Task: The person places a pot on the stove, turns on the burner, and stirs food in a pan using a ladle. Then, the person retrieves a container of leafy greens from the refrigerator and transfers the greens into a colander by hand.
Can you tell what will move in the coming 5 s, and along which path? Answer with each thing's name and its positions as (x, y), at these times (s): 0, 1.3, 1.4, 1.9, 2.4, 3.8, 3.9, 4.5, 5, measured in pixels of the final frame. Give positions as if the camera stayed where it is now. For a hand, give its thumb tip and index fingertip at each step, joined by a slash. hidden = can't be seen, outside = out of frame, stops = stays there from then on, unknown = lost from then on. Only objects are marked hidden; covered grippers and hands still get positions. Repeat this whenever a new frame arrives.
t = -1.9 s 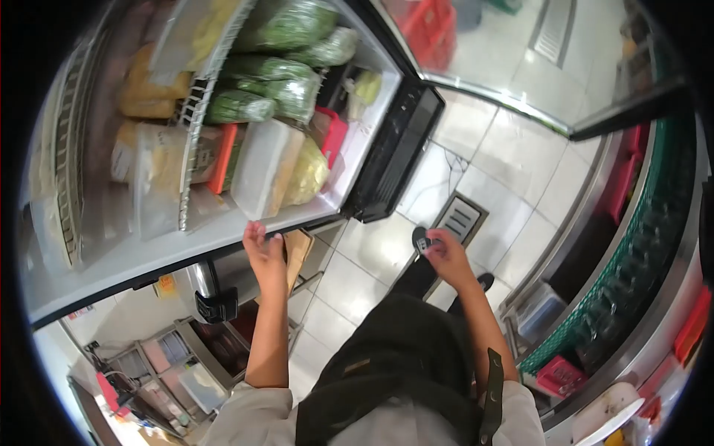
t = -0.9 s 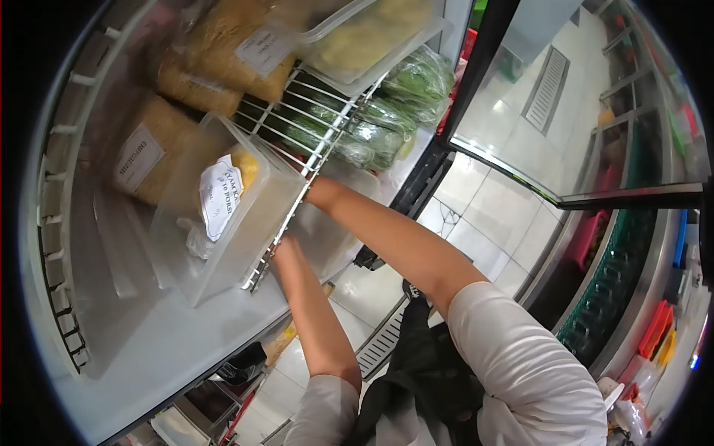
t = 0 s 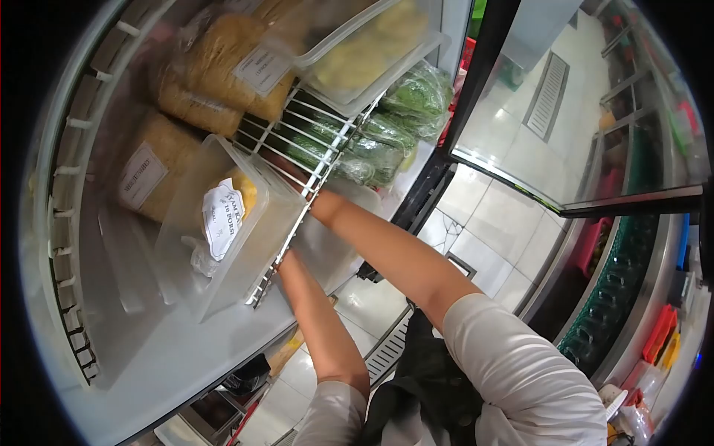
translucent plastic lid: (338, 243) (338, 243) (338, 243) (338, 243) (456, 273) (462, 262) (464, 261) hidden hidden
left hand: (265, 216)/(258, 213) (423, 323)/(422, 310) (429, 321)/(426, 309) (427, 324)/(419, 314) (422, 313)/(416, 304) (428, 328)/(422, 320) (429, 329)/(423, 321) (417, 336)/(407, 332) (429, 358)/(417, 355)
right hand: (274, 210)/(261, 175) (519, 314)/(524, 307) (514, 316)/(517, 313) (469, 298)/(474, 293) (465, 283)/(466, 280) (478, 267)/(476, 265) (482, 265)/(482, 262) (405, 132)/(405, 127) (385, 238)/(385, 228)

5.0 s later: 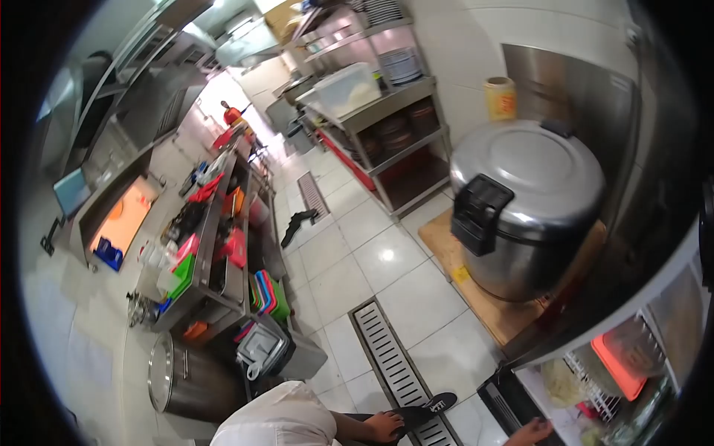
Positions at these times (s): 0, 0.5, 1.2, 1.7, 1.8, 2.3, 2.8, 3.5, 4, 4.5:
clear container with orange lid: (620, 359) (620, 359) (620, 359) (621, 342) (622, 350) (612, 356) (610, 371) (604, 370) (621, 376) (626, 381)
left hand: (399, 437)/(407, 424) (375, 444)/(380, 428) (362, 438)/(370, 432) (586, 402)/(608, 347) (615, 370)/(625, 312) (624, 351)/(633, 312) (597, 381)/(613, 320) (608, 311)/(600, 311) (622, 326)/(611, 322) (631, 323)/(619, 306)
right hand: (539, 422)/(549, 423) (588, 354)/(592, 363) (588, 374)/(603, 365) (660, 370)/(675, 363) (672, 358)/(678, 347) (656, 346)/(667, 337) unknown

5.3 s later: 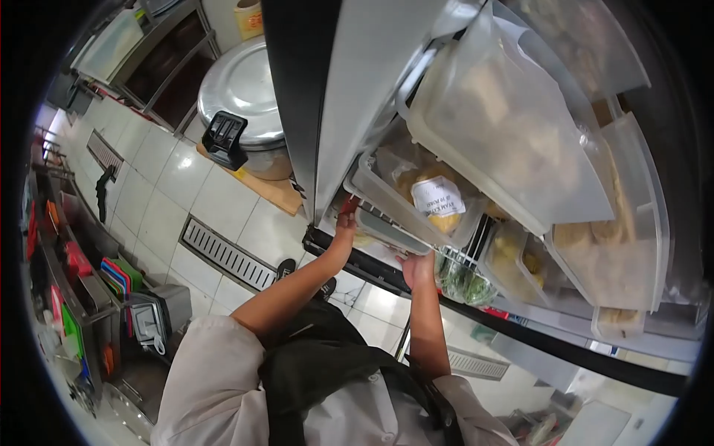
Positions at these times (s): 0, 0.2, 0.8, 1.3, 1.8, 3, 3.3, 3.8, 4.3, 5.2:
translucent lidded container of leafy greens: (390, 231) (390, 234) (388, 233) (389, 237) (393, 253) (361, 283) (375, 258) (383, 400) outside outside
left hand: (354, 219)/(352, 206) (349, 214)/(347, 211) (348, 216)/(360, 219) (349, 210)/(369, 218) (343, 240)/(369, 251) (339, 268)/(356, 278) (357, 225)/(370, 236) (383, 367)/(384, 374) outside outside
right hand: (427, 237)/(414, 230) (443, 246)/(431, 231) (421, 251)/(425, 254) (421, 255)/(422, 258) (418, 289)/(420, 290) (370, 316)/(380, 296) (405, 276)/(405, 260) (371, 436)/(394, 430) outside outside

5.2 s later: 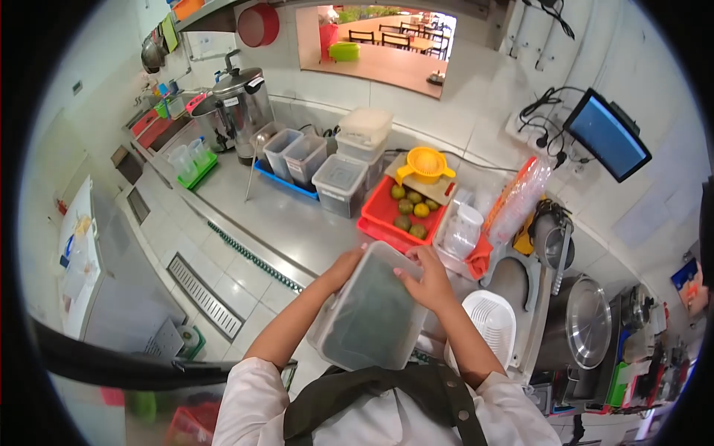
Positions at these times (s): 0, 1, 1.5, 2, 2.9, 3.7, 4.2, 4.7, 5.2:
translucent lidded container of leafy greens: (370, 310) (398, 321) (410, 315) (399, 321) (390, 299) (399, 292) (402, 289) (398, 320) (383, 328)
left hand: (363, 245)/(375, 260) (425, 253)/(437, 265) (435, 257)/(443, 258) (429, 266)/(435, 267) (418, 266)/(427, 273) (399, 250)/(409, 255) (387, 263)/(384, 258) (403, 290)/(393, 282) (402, 300)/(391, 288)
right hand: (398, 272)/(410, 262) (423, 257)/(438, 256) (354, 356)/(351, 337) (345, 362)/(340, 350) (416, 333)/(412, 303) (390, 345)/(389, 332) (431, 293)/(451, 282) (431, 293)/(439, 287) (418, 290)/(414, 303)

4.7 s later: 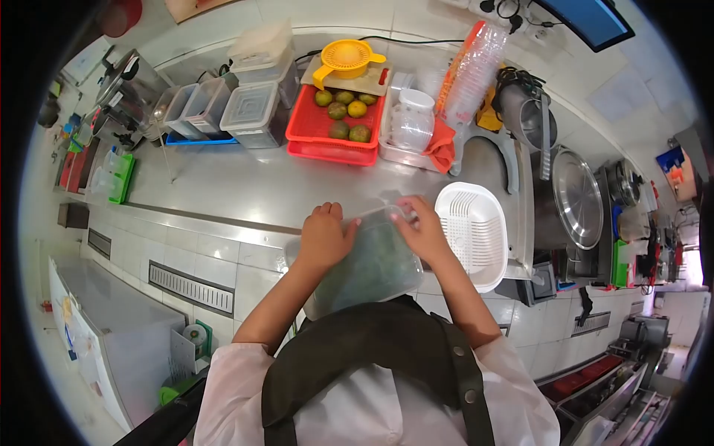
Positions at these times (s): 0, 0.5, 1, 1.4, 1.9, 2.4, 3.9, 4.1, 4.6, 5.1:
translucent lidded container of leafy greens: (363, 263) (350, 275) (352, 269) (352, 268) (349, 272) (345, 266) (324, 262) (332, 258) (338, 228) (363, 211)
left hand: (356, 224)/(340, 219) (359, 237)/(340, 227) (360, 238)/(344, 226) (357, 237)/(345, 232) (349, 239)/(340, 235) (299, 234)/(287, 225) (273, 296)/(274, 272) (275, 299)/(282, 281) (301, 273)/(313, 255) (301, 248)/(326, 216)
right hand: (392, 218)/(400, 206) (376, 215)/(377, 231) (358, 227)/(358, 228) (368, 234)/(370, 232) (360, 236)/(367, 238) (377, 237)/(377, 240) (359, 233)/(384, 205) (366, 226)/(389, 203) (355, 196)/(363, 163) (394, 246)/(416, 214)

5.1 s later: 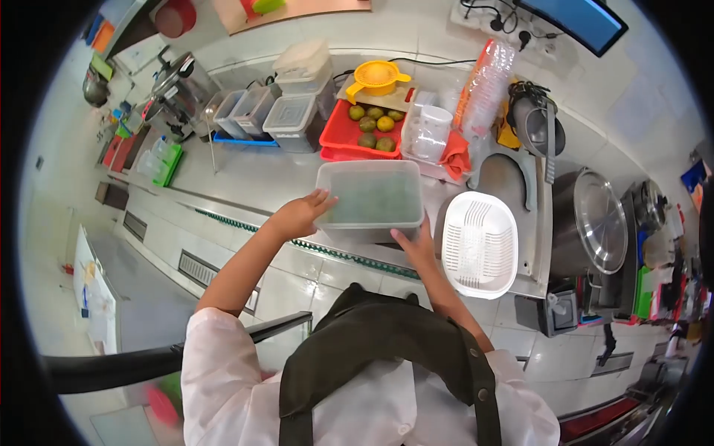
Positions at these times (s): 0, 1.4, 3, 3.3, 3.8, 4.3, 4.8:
translucent lidded container of leafy greens: (369, 198) (371, 199) hidden hidden (380, 212) (387, 222) (381, 224)
left hand: (312, 225)/(337, 198) (351, 231)/(365, 194) unknown
right hand: (395, 233)/(419, 208) (384, 163)/(400, 162) unknown

